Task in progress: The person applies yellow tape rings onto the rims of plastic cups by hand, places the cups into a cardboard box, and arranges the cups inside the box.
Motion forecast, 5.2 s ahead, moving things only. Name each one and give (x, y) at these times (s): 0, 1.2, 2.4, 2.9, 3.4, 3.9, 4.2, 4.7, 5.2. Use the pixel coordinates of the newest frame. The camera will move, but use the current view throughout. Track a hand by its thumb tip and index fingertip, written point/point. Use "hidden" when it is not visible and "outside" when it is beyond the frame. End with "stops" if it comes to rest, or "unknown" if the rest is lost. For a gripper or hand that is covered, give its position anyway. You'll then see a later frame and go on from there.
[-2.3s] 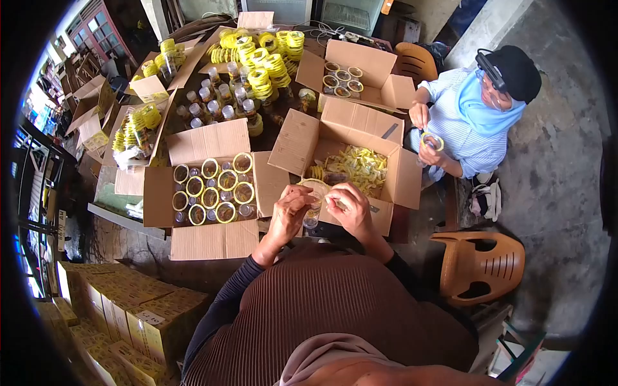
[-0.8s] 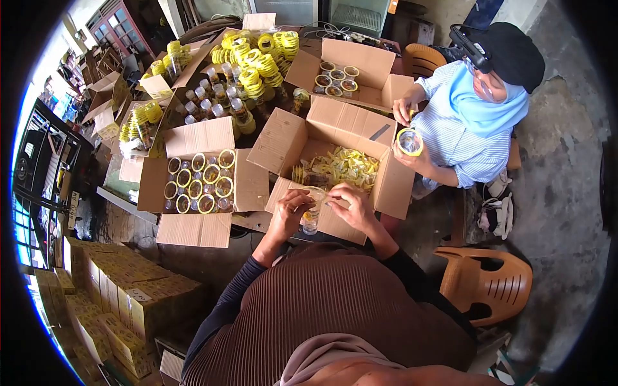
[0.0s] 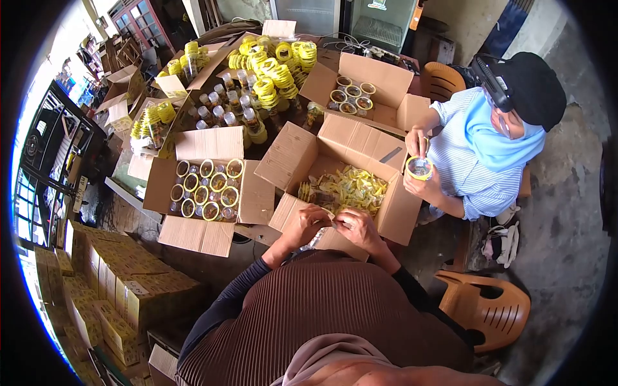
clear plastic cup with yellow rim: (317, 230) (328, 216) (329, 205) (337, 212) (334, 218) (327, 217) (318, 219) (316, 215) (303, 198)
left hand: (329, 222)/(327, 219) (330, 216)/(331, 211) (335, 217)/(328, 181) (340, 223)/(339, 193) (330, 229)/(337, 201) (322, 208)/(329, 198) (318, 211)/(321, 202) stops
right hand: (337, 221)/(338, 219) (362, 199)/(362, 196) (344, 210)/(342, 204) (352, 204)/(351, 195) (335, 208)/(333, 200) (337, 205)/(338, 201) (328, 208)/(330, 207) (329, 200)/(327, 200) (332, 200)/(328, 199)

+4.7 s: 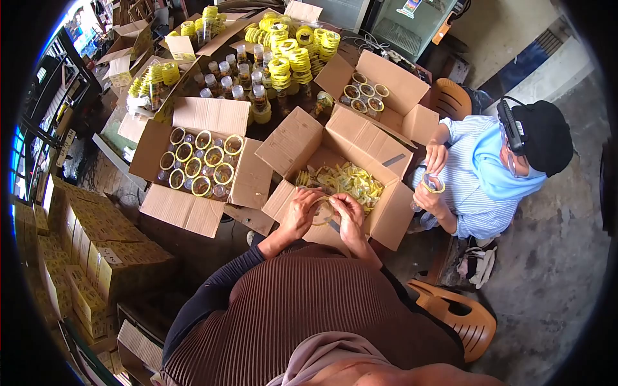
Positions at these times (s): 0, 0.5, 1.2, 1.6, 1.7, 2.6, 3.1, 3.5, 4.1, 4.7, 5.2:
clear plastic cup with yellow rim: (318, 209) (306, 189) (322, 209) (324, 213) (325, 216) (324, 224) (315, 205) (327, 211) (324, 200) (307, 194) (315, 190)
small flat metal blade: (334, 225) (334, 225) (334, 225) (334, 225) (334, 225) (334, 225) (334, 225) (334, 225) (334, 225) (344, 208) (343, 200)
left hand: (319, 203)/(325, 195) (316, 203)/(324, 194) (327, 200)/(330, 192) (325, 201)/(323, 193) (325, 203)/(324, 198) (331, 218)/(332, 213) (327, 206)/(331, 200) (324, 200)/(322, 195) (330, 215)/(325, 188) (323, 209)/(312, 185) (329, 203)/(311, 180)
right hand: (333, 196)/(331, 196) (335, 197)/(332, 194) (337, 204)/(337, 200) (338, 205)/(340, 202) (339, 205)/(342, 199) (338, 217)/(337, 211) (347, 201)/(350, 198) (344, 204)/(345, 200) (336, 215)/(344, 206) (348, 211)/(353, 209) (349, 203)/(353, 200)

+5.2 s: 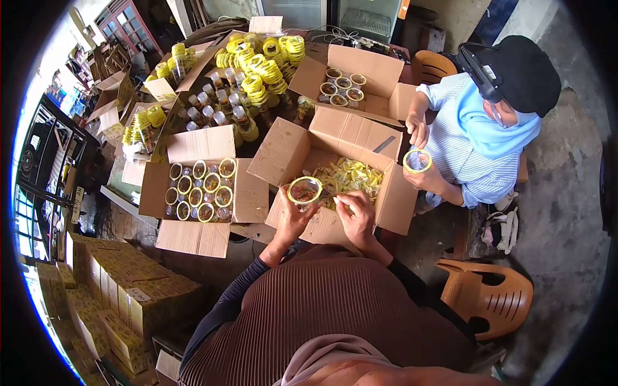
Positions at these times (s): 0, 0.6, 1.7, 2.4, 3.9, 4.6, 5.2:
clear plastic cup with yellow rim: (304, 193) (311, 197) (311, 199) (317, 199) (313, 194) (314, 199) (311, 199)
small flat metal blade: (330, 196) (331, 198) (334, 199) (341, 199) (338, 195) (338, 225) (338, 225)
left hand: (319, 202)/(298, 184) (323, 206)/(302, 193) (322, 208)/(321, 198) (328, 207)/(331, 198) (315, 199)/(316, 186) (312, 211)/(317, 205) (309, 209)/(313, 205)
right hand: (338, 198)/(340, 194) (335, 202)/(339, 204) (336, 200)/(339, 199) (345, 195)/(348, 194) (342, 200)/(346, 197) (331, 200)/(328, 201) (352, 198)/(354, 191)

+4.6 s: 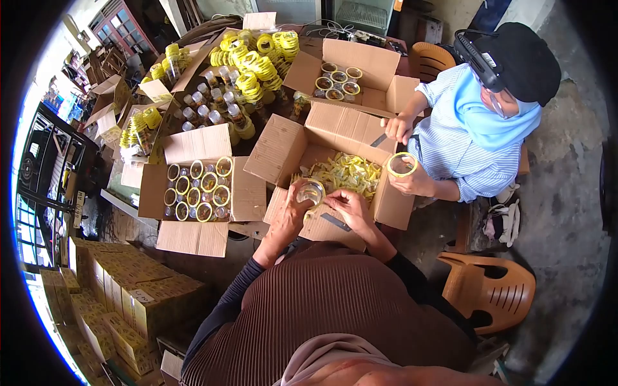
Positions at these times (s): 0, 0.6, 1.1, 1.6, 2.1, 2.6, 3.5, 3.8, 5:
clear plastic cup with yellow rim: (310, 196) (307, 196) (313, 201) (320, 189) (316, 188) (304, 188) (312, 197) (317, 201) (317, 195)
small flat metal blade: (335, 222) (335, 222) (335, 222) (335, 222) (326, 216) (333, 208) (326, 197) (328, 196) (336, 193)
left hand: (308, 208)/(313, 202) (305, 206)/(309, 202) (313, 209)/(309, 191) (320, 207)/(312, 194) (301, 192)/(298, 188) (300, 194)/(302, 186) (316, 198)/(316, 192) (322, 208)/(324, 203) (319, 201)/(321, 193)
right hand: (327, 196)/(325, 197) (350, 193)/(351, 187) (325, 200)/(324, 188) (330, 195)/(334, 196) (321, 220)/(326, 213) (339, 211)/(343, 205) (329, 198)/(331, 197) (333, 192)/(335, 190) (339, 189)/(342, 190)

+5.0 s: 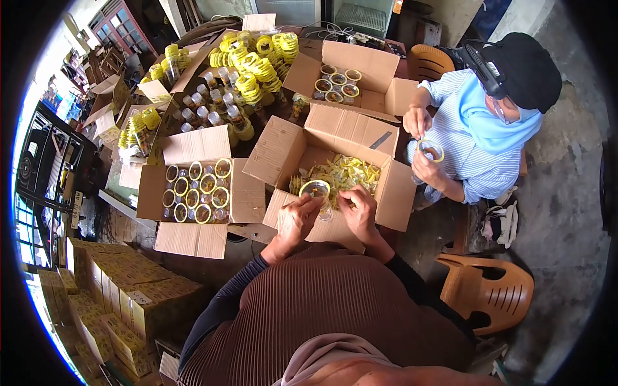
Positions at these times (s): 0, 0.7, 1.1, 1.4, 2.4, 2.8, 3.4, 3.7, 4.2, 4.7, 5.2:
clear plastic cup with yellow rim: (318, 198) (315, 199) (317, 199) (308, 192) (311, 196) (317, 199) (309, 208) (307, 213) (271, 223) (222, 218) (209, 218)
small flat metal blade: (337, 197) (337, 199) (330, 201) (332, 223) stops
left hand: (320, 204)/(322, 196) (314, 206)/(319, 198) (315, 206)/(318, 200) (307, 203)/(312, 197) (310, 209)/(316, 202) (315, 210)/(315, 193) (313, 216)/(304, 191) (312, 223)/(305, 200) (274, 237)/(266, 208) (229, 229)/(213, 196) (209, 230)/(200, 201)
right hand: (339, 192)/(343, 193) (342, 196)/(345, 196) (335, 203)/(336, 202) (332, 208)/(333, 207) (331, 199)/(332, 195) (323, 208)/(327, 183) (322, 217)/(318, 208) (323, 211)/(325, 207) (277, 221)/(280, 198) (220, 233)/(228, 194) (212, 240)/(214, 209)

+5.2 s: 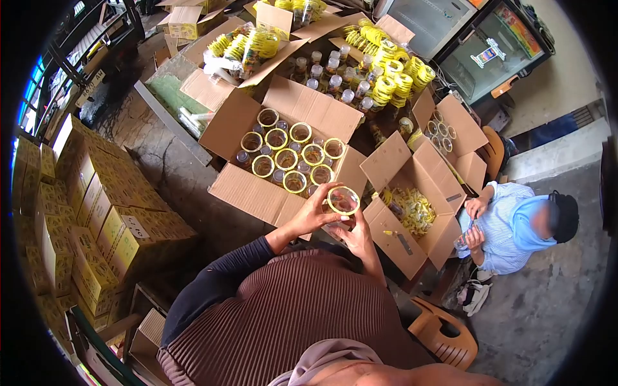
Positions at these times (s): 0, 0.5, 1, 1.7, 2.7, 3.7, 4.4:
clear plastic cup with yellow rim: (342, 203) (340, 203) (351, 213) (359, 233) stops
left hand: (343, 216)/(341, 181) (330, 219)/(329, 184) (319, 207)/(317, 188) (347, 186)/(340, 160) (347, 183)/(342, 159) (332, 177)/(322, 154) unknown
right hand: (330, 225)/(346, 195) (332, 216)/(343, 195) (343, 225)/(354, 208) (349, 243)/(362, 229) (351, 243)/(361, 230) (349, 244)/(360, 231) (346, 244)/(356, 232)

